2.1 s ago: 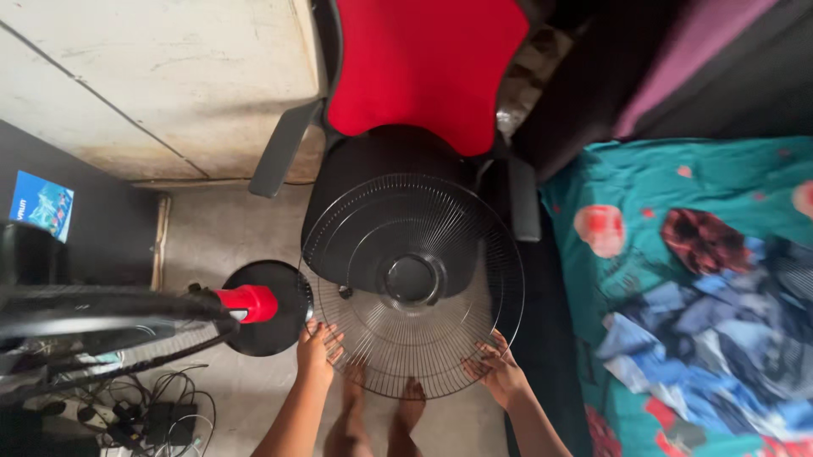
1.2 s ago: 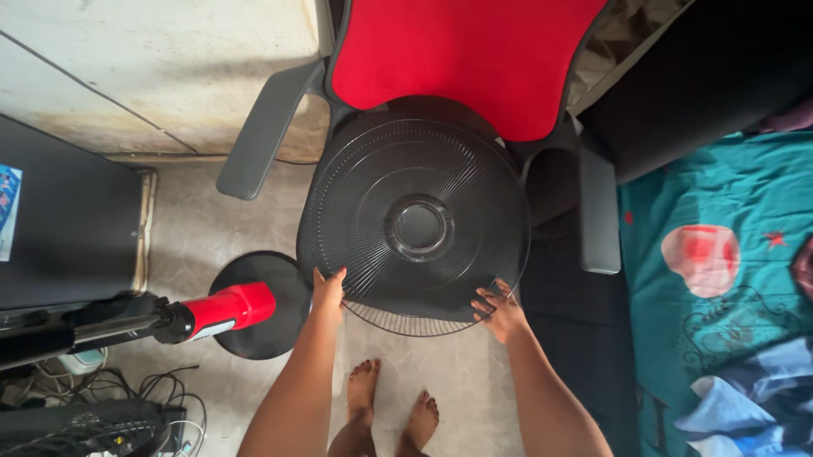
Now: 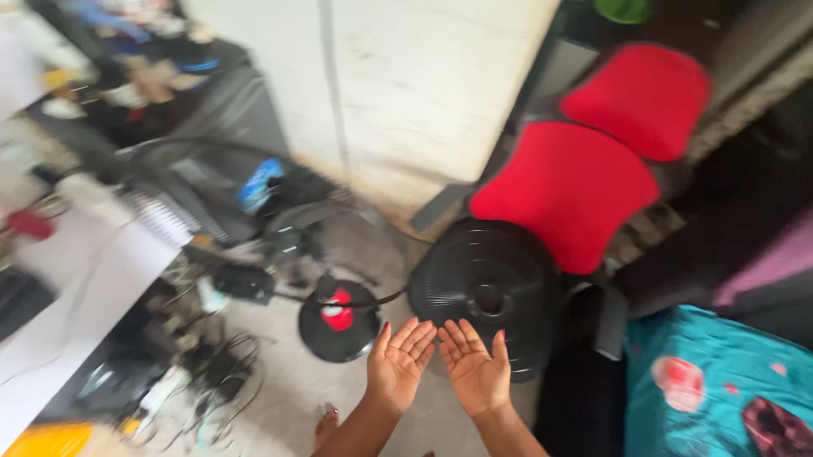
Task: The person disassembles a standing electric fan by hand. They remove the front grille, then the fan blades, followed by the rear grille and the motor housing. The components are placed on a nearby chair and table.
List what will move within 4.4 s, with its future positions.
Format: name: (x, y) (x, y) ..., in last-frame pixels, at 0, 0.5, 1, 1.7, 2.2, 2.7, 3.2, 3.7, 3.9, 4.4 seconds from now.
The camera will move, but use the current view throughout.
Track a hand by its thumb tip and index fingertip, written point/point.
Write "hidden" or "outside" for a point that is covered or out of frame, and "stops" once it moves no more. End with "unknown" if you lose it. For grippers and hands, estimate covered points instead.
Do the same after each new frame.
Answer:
black five-blade fan propeller: (302, 245) (302, 245) (307, 242) (314, 246) (314, 250) (318, 248) (313, 253) stops
black and red standing fan with rear grille: (290, 235) (290, 235) (290, 235) (284, 213) (279, 218) (283, 219) (291, 224) (287, 222) (288, 224) (282, 221)
left hand: (384, 324)/(415, 316) (207, 320)/(224, 318) (218, 240)/(209, 230) (239, 237)/(242, 231) (234, 236)/(236, 230) (242, 241)/(244, 239) (244, 240)/(243, 238) (240, 242)/(245, 239) (238, 242)/(245, 244) (246, 243)/(252, 243)
right hand: (501, 329)/(458, 317) (325, 302)/(315, 304) (274, 269)/(273, 277) (270, 254)/(279, 269) (263, 252)/(277, 268) (264, 255)/(259, 266) (271, 270)/(279, 281) (290, 261)/(270, 269) (295, 261)/(276, 272) (284, 249)/(279, 255)

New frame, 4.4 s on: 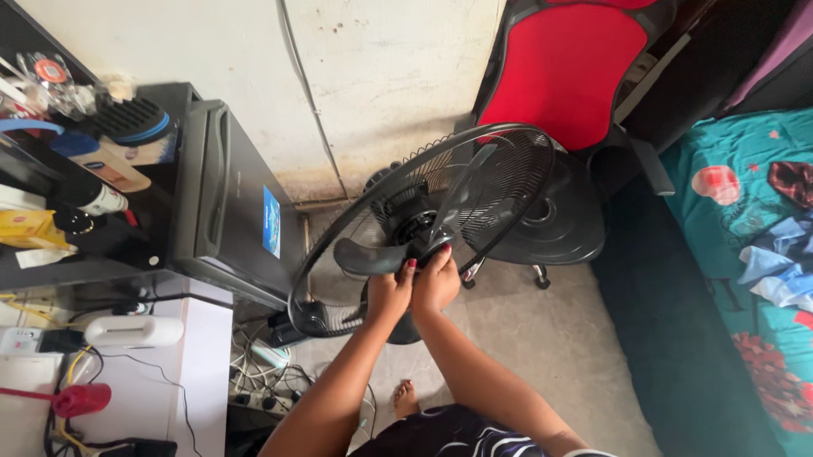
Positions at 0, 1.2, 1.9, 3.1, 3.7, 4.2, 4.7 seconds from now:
black five-blade fan propeller: (426, 244) (432, 231) (433, 227) (440, 221) stops
small round black blade cap: (434, 253) (443, 241) (445, 237) (454, 230) (454, 235) (455, 230) (448, 230)
black and red standing fan with rear grille: (413, 225) (414, 220) (409, 218) (416, 211) stops
left hand: (411, 260)/(408, 259) (419, 254)/(415, 254) (423, 251)/(418, 252) (427, 251)/(420, 240) (428, 247)/(421, 256) (428, 244)/(420, 250) (429, 240)/(421, 232)
right hand: (447, 246)/(430, 257) (458, 235)/(436, 257) (448, 236)/(448, 247) (437, 245)/(450, 243) (434, 253)/(457, 236) (448, 234)/(448, 242) (456, 226)/(442, 245)

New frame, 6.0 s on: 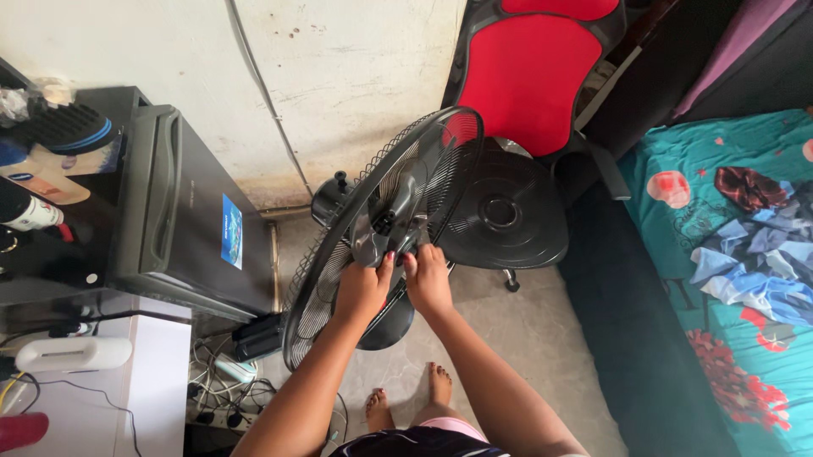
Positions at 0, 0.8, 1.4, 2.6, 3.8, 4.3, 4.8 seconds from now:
right hand: (406, 255)/(416, 254) (420, 241)/(411, 262) (418, 243)/(406, 268) (415, 253)/(410, 269) (418, 254)/(405, 281) stops

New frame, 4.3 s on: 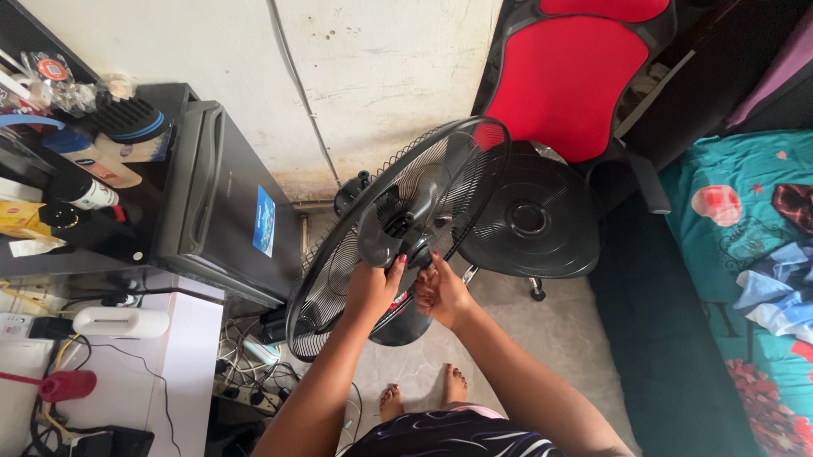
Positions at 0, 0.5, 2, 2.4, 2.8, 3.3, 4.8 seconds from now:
black five-blade fan propeller: (413, 241) (415, 244) (438, 266) (475, 295) (526, 322) (554, 341) (593, 299)
small round black blade cap: (420, 254) (425, 255) (456, 292) hidden hidden hidden hidden
left hand: (403, 259)/(392, 255) (406, 260)/(397, 254) (428, 288)/(418, 280) (450, 329)/(456, 305) (512, 366)/(530, 341) (539, 379)/(534, 362) (590, 328)/(585, 310)
right hand: (434, 256)/(425, 279) (435, 254)/(426, 276) (474, 273)/(452, 281) (511, 300)/(478, 296) (572, 366)/(534, 336) (591, 378)/(563, 352) (630, 377)/(643, 350)

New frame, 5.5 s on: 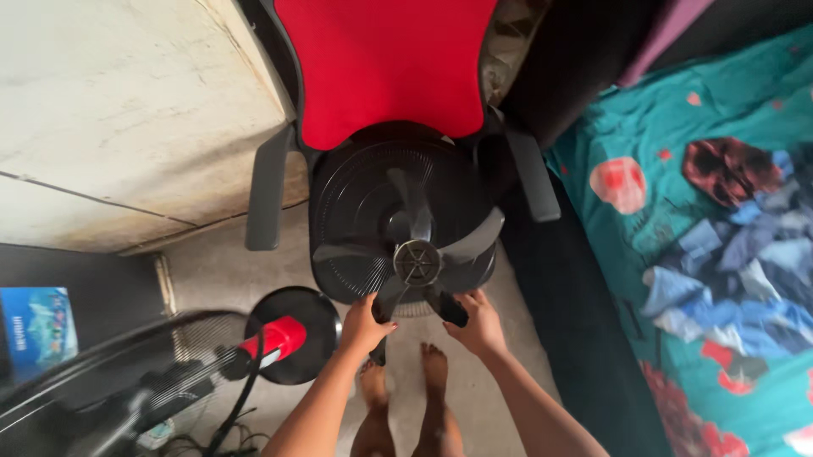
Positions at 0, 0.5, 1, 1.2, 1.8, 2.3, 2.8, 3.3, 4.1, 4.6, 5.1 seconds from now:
black five-blade fan propeller: (417, 263) (407, 226) (407, 226) (409, 228) (410, 218) stops
small round black blade cap: hidden hidden hidden (451, 251) (430, 245) (415, 249) (415, 249) (415, 249) (415, 249) hidden hidden
black and red standing fan with rear grille: (89, 413) (89, 413) (89, 413) (89, 413) (89, 413) (89, 413) (89, 413) (89, 413) (89, 413) (89, 413) (24, 448)
left hand: (395, 323)/(373, 290) (391, 275)/(375, 254) (391, 272)/(375, 257) (392, 272)/(375, 257) (402, 279)/(392, 266) (409, 289)/(398, 279) (373, 331)/(378, 328) outside outside outside outside
right hand: (446, 324)/(456, 294) (437, 263)/(439, 239) (441, 249)/(438, 233) (447, 246)/(447, 225) (426, 253)/(428, 221) (434, 279)/(441, 265) (438, 292)/(413, 299) (288, 409)/(274, 421) outside (137, 446)/(148, 433) outside/(64, 442)

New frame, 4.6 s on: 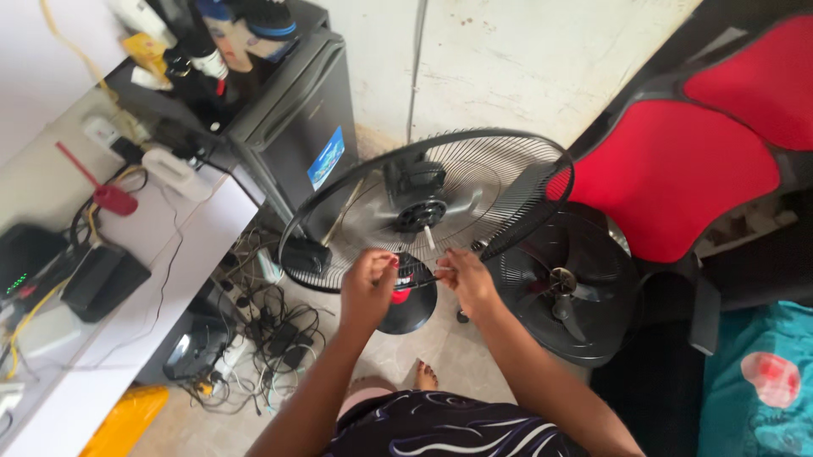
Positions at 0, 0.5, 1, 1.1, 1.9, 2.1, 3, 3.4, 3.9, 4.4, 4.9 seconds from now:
black and red standing fan with rear grille: (420, 209) (435, 200) (398, 156) (394, 157) (392, 156) (390, 157) (400, 158) (411, 161) stops
black plastic grille lock nut: (423, 217) (440, 214) (433, 209) stops
left hand: (392, 267)/(389, 258) (397, 191)/(377, 154) (377, 187)/(390, 144) (378, 188)/(391, 144) (379, 183)/(388, 144) (380, 180)/(388, 144) (378, 172)/(386, 135) (381, 174)/(387, 139) (380, 175)/(385, 139) stops
right hand: (454, 254)/(449, 254) (424, 223)/(453, 220) (418, 223)/(440, 216) (418, 224)/(438, 212) (417, 227)/(438, 229) (418, 226)/(441, 230) (426, 220)/(440, 218) (421, 219)/(442, 219) (425, 233)/(424, 220) (422, 222)/(438, 225) (443, 220)/(445, 224)

